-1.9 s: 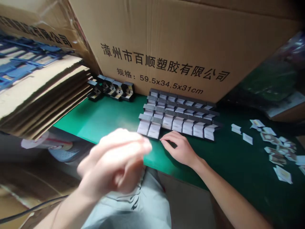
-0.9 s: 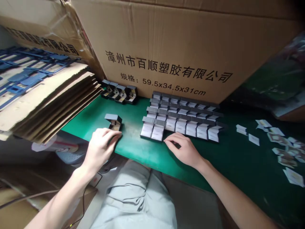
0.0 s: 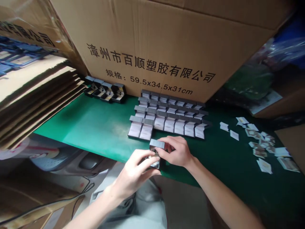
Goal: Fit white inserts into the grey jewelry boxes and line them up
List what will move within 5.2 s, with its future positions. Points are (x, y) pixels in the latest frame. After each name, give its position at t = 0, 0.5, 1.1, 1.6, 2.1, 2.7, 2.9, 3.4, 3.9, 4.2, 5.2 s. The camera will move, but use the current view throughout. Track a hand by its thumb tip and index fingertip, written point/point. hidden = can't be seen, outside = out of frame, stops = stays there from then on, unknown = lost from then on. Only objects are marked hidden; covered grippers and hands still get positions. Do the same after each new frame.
grey hinged jewelry box: (155, 153) (158, 151) (159, 154) (159, 153) (161, 150) (160, 149) (158, 148) (146, 140) (143, 138) (143, 138) (148, 140)
white folded lining insert: (234, 135) (234, 135) (234, 135) (234, 135) (234, 135) (238, 127) (219, 118) (155, 134) (155, 145) (158, 149) (148, 144)
left hand: (156, 170)/(159, 158) (160, 162)/(156, 135) (163, 169)/(160, 134) (163, 169)/(160, 136) (162, 164)/(159, 133) (161, 161)/(157, 131) (161, 161)/(154, 130) (150, 152)/(141, 123) (150, 148)/(137, 122) (151, 153)/(138, 122) (147, 144)/(145, 125)
right hand: (157, 147)/(156, 145) (162, 144)/(162, 143) (162, 144)/(161, 143) (160, 143)/(159, 143) (213, 135)/(209, 130) (232, 122)/(229, 121) (226, 115)/(223, 113) (163, 137)/(161, 135) (159, 146)/(160, 142) (161, 151)/(154, 135) (147, 144)/(152, 118)

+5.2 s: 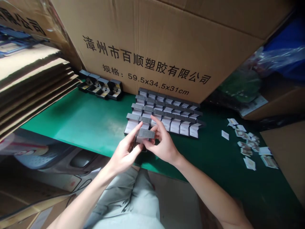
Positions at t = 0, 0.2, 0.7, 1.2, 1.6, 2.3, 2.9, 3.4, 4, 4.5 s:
grey hinged jewelry box: (145, 138) (145, 138) (144, 140) (140, 142) (143, 144) (146, 147) stops
left hand: (143, 142)/(141, 123) (143, 143)/(143, 124) (143, 141)/(143, 125) (140, 142)/(143, 127) (143, 144)/(144, 130) (142, 146)/(148, 133) (142, 146)/(148, 131) (142, 146)/(147, 130) (141, 147)/(148, 133) (145, 146)/(148, 133)
right hand: (143, 142)/(149, 117) (142, 143)/(148, 118) (148, 143)/(147, 124) (157, 138)/(153, 128) (156, 138)/(150, 138) (144, 146)/(144, 138) (146, 145)/(145, 138) stops

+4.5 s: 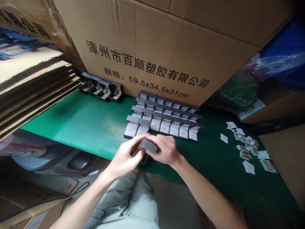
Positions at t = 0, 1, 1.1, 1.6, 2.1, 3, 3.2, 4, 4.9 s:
grey hinged jewelry box: (147, 149) (145, 149) (145, 149) (145, 148) (146, 148) (146, 148) (145, 148) (143, 146) (146, 140)
left hand: (145, 149)/(148, 135) (143, 148)/(147, 138) (142, 148)/(147, 137) (140, 149)/(148, 134) (141, 149)/(149, 134) (141, 150)/(148, 135) (142, 150)/(150, 135) (149, 157)/(145, 128) (147, 153)/(144, 133)
right hand: (145, 147)/(145, 138) (144, 149)/(144, 139) (143, 149)/(143, 138) (143, 147)/(141, 138) (146, 147)/(142, 138) (147, 144)/(141, 135) (147, 145)/(141, 136) (152, 138)/(146, 128) (153, 137)/(154, 133)

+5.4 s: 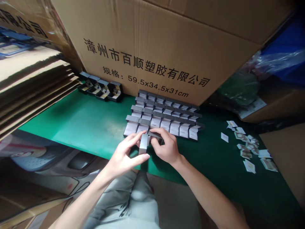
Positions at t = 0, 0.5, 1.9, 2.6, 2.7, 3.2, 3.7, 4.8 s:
left hand: (147, 154)/(146, 131) (147, 152)/(146, 129) (136, 145)/(134, 138) (139, 145)/(141, 136) (138, 145)/(141, 137) (139, 146)/(142, 139) stops
right hand: (155, 137)/(150, 133) (156, 135)/(149, 132) (149, 143)/(142, 136) (150, 144)/(141, 134) (151, 144)/(140, 133) (150, 142)/(140, 136) (145, 142)/(139, 137) (147, 140)/(140, 137)

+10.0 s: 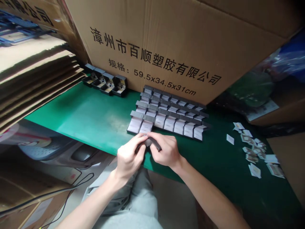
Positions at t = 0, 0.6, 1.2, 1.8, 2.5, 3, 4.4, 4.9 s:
grey hinged jewelry box: (148, 142) (149, 142) (149, 142) (149, 142) (147, 139) (155, 142) stops
white square insert: (230, 139) (230, 139) (230, 139) (230, 139) (230, 139) (230, 139) (223, 131) (224, 114)
left hand: (142, 143)/(148, 137) (143, 144)/(149, 136) (142, 144)/(149, 136) (143, 144)/(148, 136) (146, 148)/(145, 135) (155, 157)/(151, 129) (154, 157)/(151, 133) (151, 153)/(151, 132)
right hand: (154, 141)/(145, 134) (157, 140)/(147, 135) (157, 140)/(148, 136) (157, 139)/(148, 133) (159, 135)/(155, 125) (167, 140)/(163, 126) (221, 128)/(229, 128) (227, 110)/(229, 109)

